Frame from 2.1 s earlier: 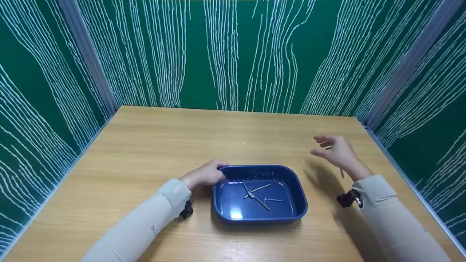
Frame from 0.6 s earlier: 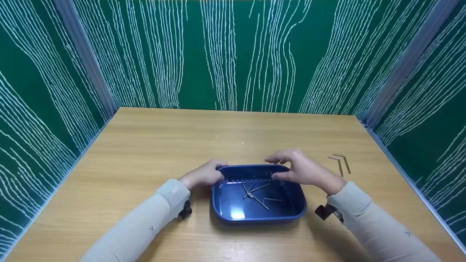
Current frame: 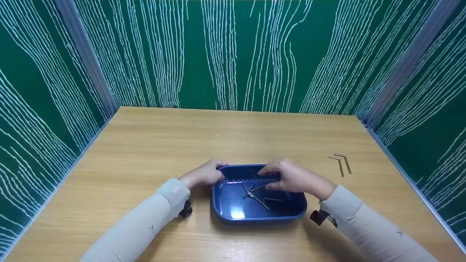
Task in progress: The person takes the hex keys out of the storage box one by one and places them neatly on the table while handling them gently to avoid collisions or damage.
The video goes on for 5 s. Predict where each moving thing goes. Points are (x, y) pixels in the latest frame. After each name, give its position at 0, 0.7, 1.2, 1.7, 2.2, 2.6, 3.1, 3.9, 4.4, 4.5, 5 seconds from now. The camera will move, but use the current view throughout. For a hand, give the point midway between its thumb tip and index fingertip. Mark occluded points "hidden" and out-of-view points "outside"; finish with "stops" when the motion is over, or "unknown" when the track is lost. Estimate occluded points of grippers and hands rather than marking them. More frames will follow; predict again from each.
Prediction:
large metal hex key: (258, 188) (258, 188) (258, 188) (256, 191) (255, 192) (255, 192) (256, 188) (256, 180) (256, 181) (257, 180) (257, 171)
right hand: (272, 180) (271, 186) (270, 188) (269, 189) (268, 191) (271, 190) (273, 185) (273, 179) (272, 180) (273, 179) (276, 171)

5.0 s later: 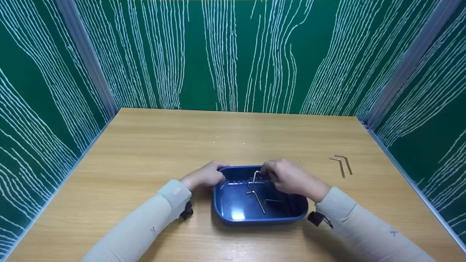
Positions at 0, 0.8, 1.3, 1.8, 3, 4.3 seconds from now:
large metal hex key: (258, 172) (269, 156) (276, 154) (282, 150) (302, 144) (320, 148)
right hand: (277, 173) (286, 159) (290, 158) (295, 154) (314, 147) (331, 151)

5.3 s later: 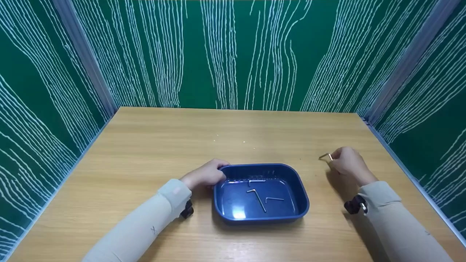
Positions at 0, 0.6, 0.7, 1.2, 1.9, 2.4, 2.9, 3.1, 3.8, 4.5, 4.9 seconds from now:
large metal hex key: (330, 156) (333, 159) (332, 159) (332, 160) (336, 167) stops
right hand: (341, 161) (345, 166) (344, 165) (344, 168) (340, 153) (336, 147) (329, 145) (328, 145) (320, 146) (311, 147) (305, 148)

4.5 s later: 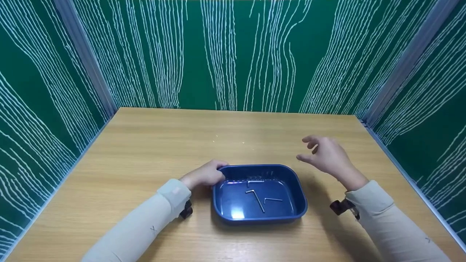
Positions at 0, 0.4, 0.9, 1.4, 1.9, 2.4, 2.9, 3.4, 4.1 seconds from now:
right hand: (309, 148) (303, 149) (295, 154) (286, 162) (278, 172) (272, 181) (266, 189) (265, 198) (264, 196)

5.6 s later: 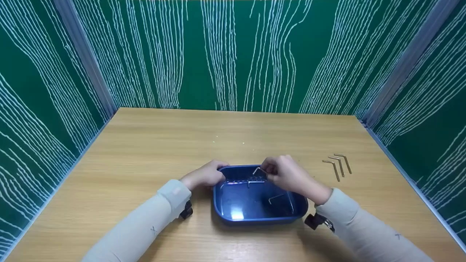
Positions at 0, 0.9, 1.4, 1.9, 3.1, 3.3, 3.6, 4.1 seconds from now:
medium metal hex key: (262, 171) (274, 159) (283, 155) (290, 153) (307, 149) (311, 149) (318, 152) (324, 155)
right hand: (275, 172) (285, 161) (293, 156) (299, 154) (316, 149) (320, 150) (325, 151) (332, 155)

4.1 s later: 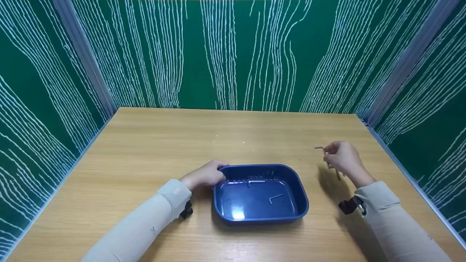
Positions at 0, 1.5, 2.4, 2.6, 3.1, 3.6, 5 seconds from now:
medium metal hex key: (325, 154) (327, 167) (328, 167) (329, 171) stops
right hand: (333, 154) (338, 171) (338, 168) (337, 163) (328, 154) (316, 152) (283, 165)

